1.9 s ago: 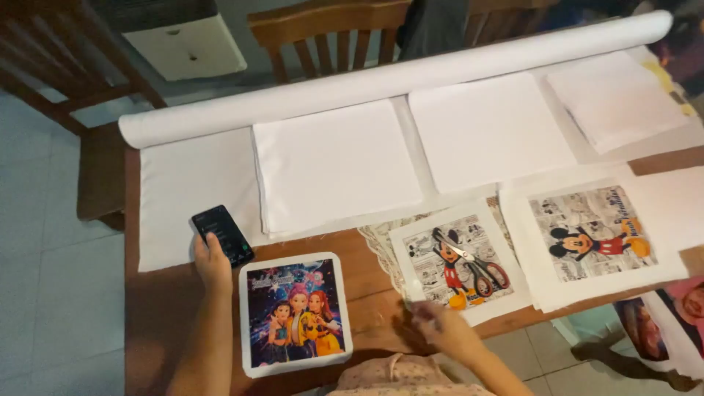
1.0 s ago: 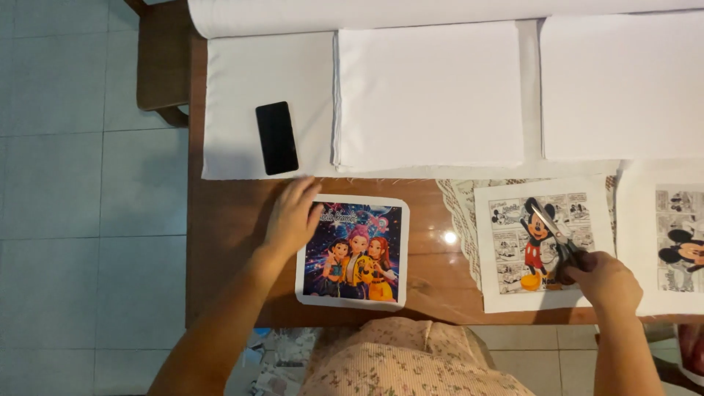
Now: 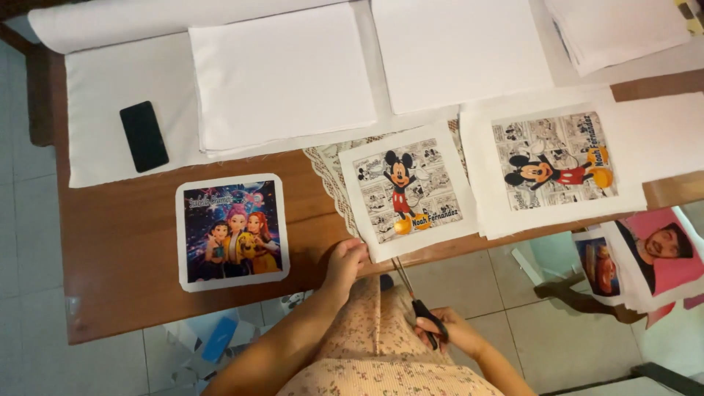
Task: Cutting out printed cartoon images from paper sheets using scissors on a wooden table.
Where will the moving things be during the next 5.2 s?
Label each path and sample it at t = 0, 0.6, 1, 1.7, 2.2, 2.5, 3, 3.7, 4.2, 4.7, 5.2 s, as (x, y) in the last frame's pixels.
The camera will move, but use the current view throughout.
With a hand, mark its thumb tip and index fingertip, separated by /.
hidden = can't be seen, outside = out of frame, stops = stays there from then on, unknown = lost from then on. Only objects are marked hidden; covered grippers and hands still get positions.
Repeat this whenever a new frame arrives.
black-handled scissors: (416, 301) (384, 290) (382, 286) (383, 285) (383, 285) (383, 282) (381, 277) (377, 270) (376, 264) (374, 260) (371, 255)
left hand: (362, 244)/(362, 241) (367, 253)/(367, 257) (369, 255)/(368, 259) (369, 256)/(367, 262) (371, 257)/(371, 262) (372, 260)/(370, 265) (373, 262)/(370, 267) (371, 265)/(371, 270) (371, 268)/(369, 269) stops
right hand: (414, 319)/(419, 336) (377, 304)/(388, 323) (374, 301)/(382, 320) (372, 300)/(385, 320) (372, 302)/(388, 324) (370, 297)/(383, 316) (369, 295)/(383, 309) (367, 286)/(376, 296) (362, 281)/(378, 295) (364, 280)/(377, 290) (368, 276)/(373, 285)

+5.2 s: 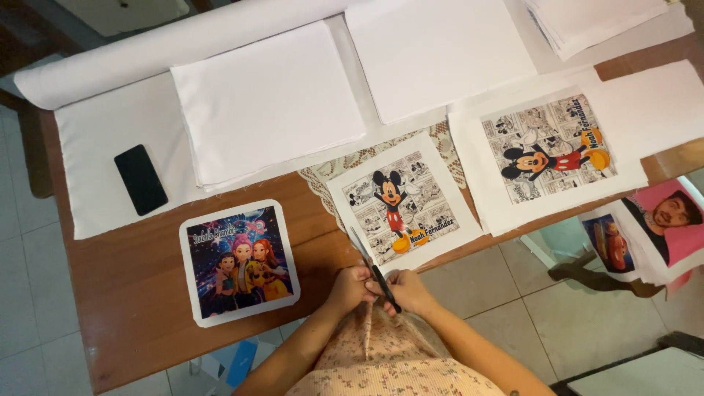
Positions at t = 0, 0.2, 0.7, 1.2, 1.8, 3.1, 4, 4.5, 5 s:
black-handled scissors: (375, 267) (372, 261) (369, 255) (365, 252) (359, 245) (350, 234) (343, 228) (340, 224) (335, 220)
Mickey Mouse printed sheet: (403, 205) (403, 205) (401, 204) (400, 206) (399, 208) (395, 207) (392, 206) stops
right hand: (376, 288)/(382, 296) (375, 281)/(377, 292) (372, 278)/(374, 289) (371, 272)/(371, 286) (350, 261)/(364, 280) (341, 248)/(365, 262) (331, 241)/(354, 258) (331, 240)/(353, 257) (326, 236)/(347, 252)

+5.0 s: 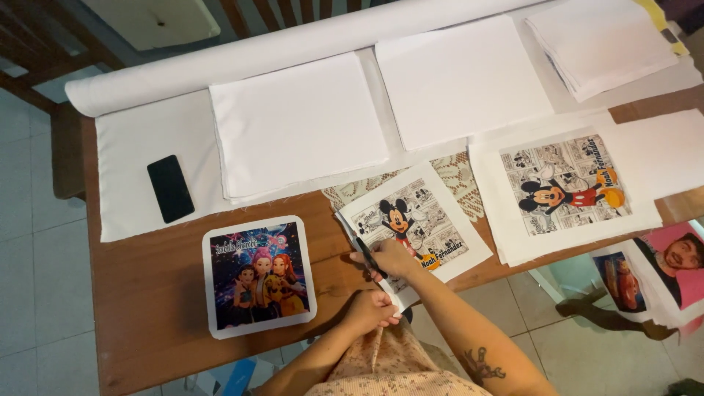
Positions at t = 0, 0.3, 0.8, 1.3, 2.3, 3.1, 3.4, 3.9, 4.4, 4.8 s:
black-handled scissors: (359, 240) (358, 237) (358, 235) (448, 214) (436, 241) (443, 298) (432, 330) (405, 323) stops
left hand: (398, 307)/(396, 311) (398, 310)/(395, 313) (388, 326)/(382, 330) unknown
right hand: (349, 255)/(369, 272) (348, 252)/(369, 268) (350, 251)/(365, 262) (452, 234)/(454, 220) (444, 273)/(455, 260) (440, 320)/(442, 331) (431, 350)/(442, 365) (397, 340)/(416, 352) stops

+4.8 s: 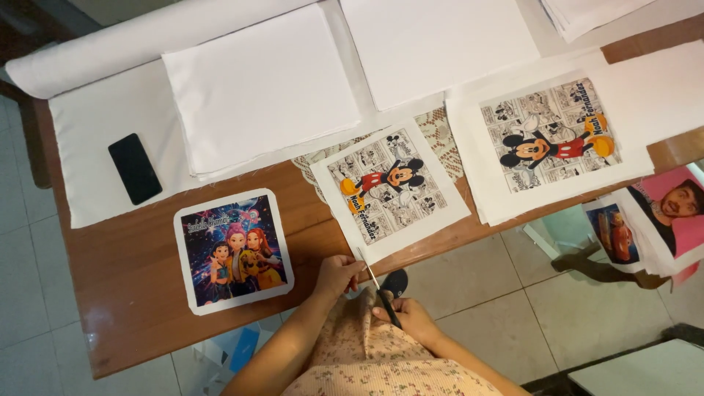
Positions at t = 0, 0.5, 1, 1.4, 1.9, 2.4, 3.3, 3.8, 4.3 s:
black-handled scissors: (380, 290) (379, 288) (377, 284) (376, 282) (374, 278) (370, 273) (362, 262) (358, 257) (354, 252)
left hand: (365, 264)/(364, 273) (366, 266)/(362, 277) (368, 270)/(361, 280) (369, 272)/(364, 282) (369, 275)/(367, 283) (365, 277)/(366, 283) (358, 279)/(365, 288) (362, 279)/(366, 282) (361, 282)/(364, 288)
right hand: (373, 310)/(394, 322) (369, 305)/(392, 318) (368, 301)/(394, 313) (368, 300)/(393, 311) (365, 296)/(389, 310) (362, 291)/(380, 304) (355, 281)/(362, 292) (360, 279)/(365, 289) (359, 272)/(362, 285)

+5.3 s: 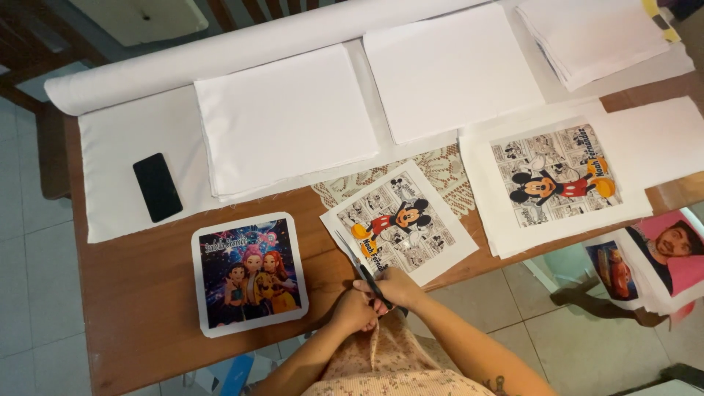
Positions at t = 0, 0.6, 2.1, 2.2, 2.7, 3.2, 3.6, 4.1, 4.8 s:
black-handled scissors: (362, 267) (357, 261) (343, 251) (343, 250) (339, 246) (337, 244) (337, 242) (333, 242) (393, 216)
Mickey Mouse printed sheet: (397, 225) (395, 226) (390, 226) (389, 226) (389, 227) (388, 228) (388, 229) (383, 232) (385, 225)
thin white trimmed strip: hidden hidden hidden hidden hidden hidden (364, 283) (344, 290) hidden
left hand: (373, 305)/(378, 315) (385, 308)/(376, 312) (384, 311)/(381, 313) (384, 311)/(381, 314) (384, 312)/(379, 315) (384, 313)/(380, 318) (385, 316)/(380, 323) (353, 348)/(349, 352) (305, 352)/(311, 360)
right hand: (353, 285)/(369, 301) (347, 278)/(369, 297) (334, 267)/(356, 284) (335, 268)/(357, 283) (331, 264)/(352, 276) (329, 260)/(350, 275) (328, 260)/(348, 268) (329, 259)/(346, 261) (407, 234)/(417, 214)

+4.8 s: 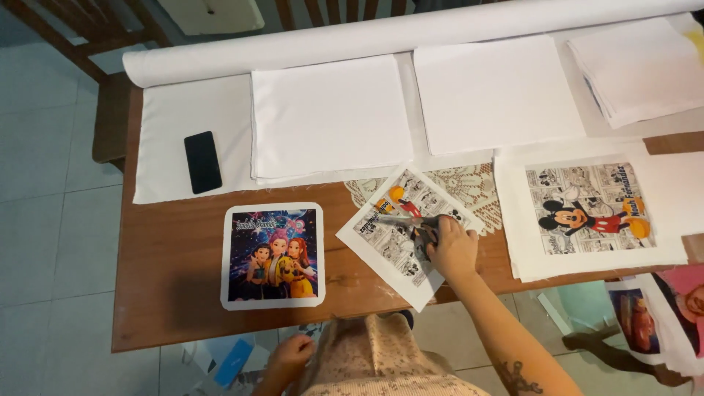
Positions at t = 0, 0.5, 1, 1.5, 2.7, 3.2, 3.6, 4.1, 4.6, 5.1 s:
black-handled scissors: (418, 224) (467, 292) (463, 337) (438, 333) (428, 336) (426, 333) (424, 330) (420, 327) (415, 323) (409, 320)
left hand: (312, 344)/(317, 353) (365, 275)/(364, 268) (376, 284)/(372, 282) (405, 299)/(400, 308) (403, 306)/(402, 311) (405, 306)/(402, 312) (404, 307)/(402, 312) (405, 311)/(403, 317) (405, 311)/(402, 315) (402, 317)/(401, 318)
right hand: (429, 245)/(442, 226) (459, 310)/(470, 316) (458, 357)/(475, 367) (432, 355)/(448, 366) (422, 358)/(441, 372) (418, 354)/(438, 369) (414, 350)/(438, 368) (410, 346)/(431, 360) (406, 346)/(424, 354) (402, 342)/(420, 349)

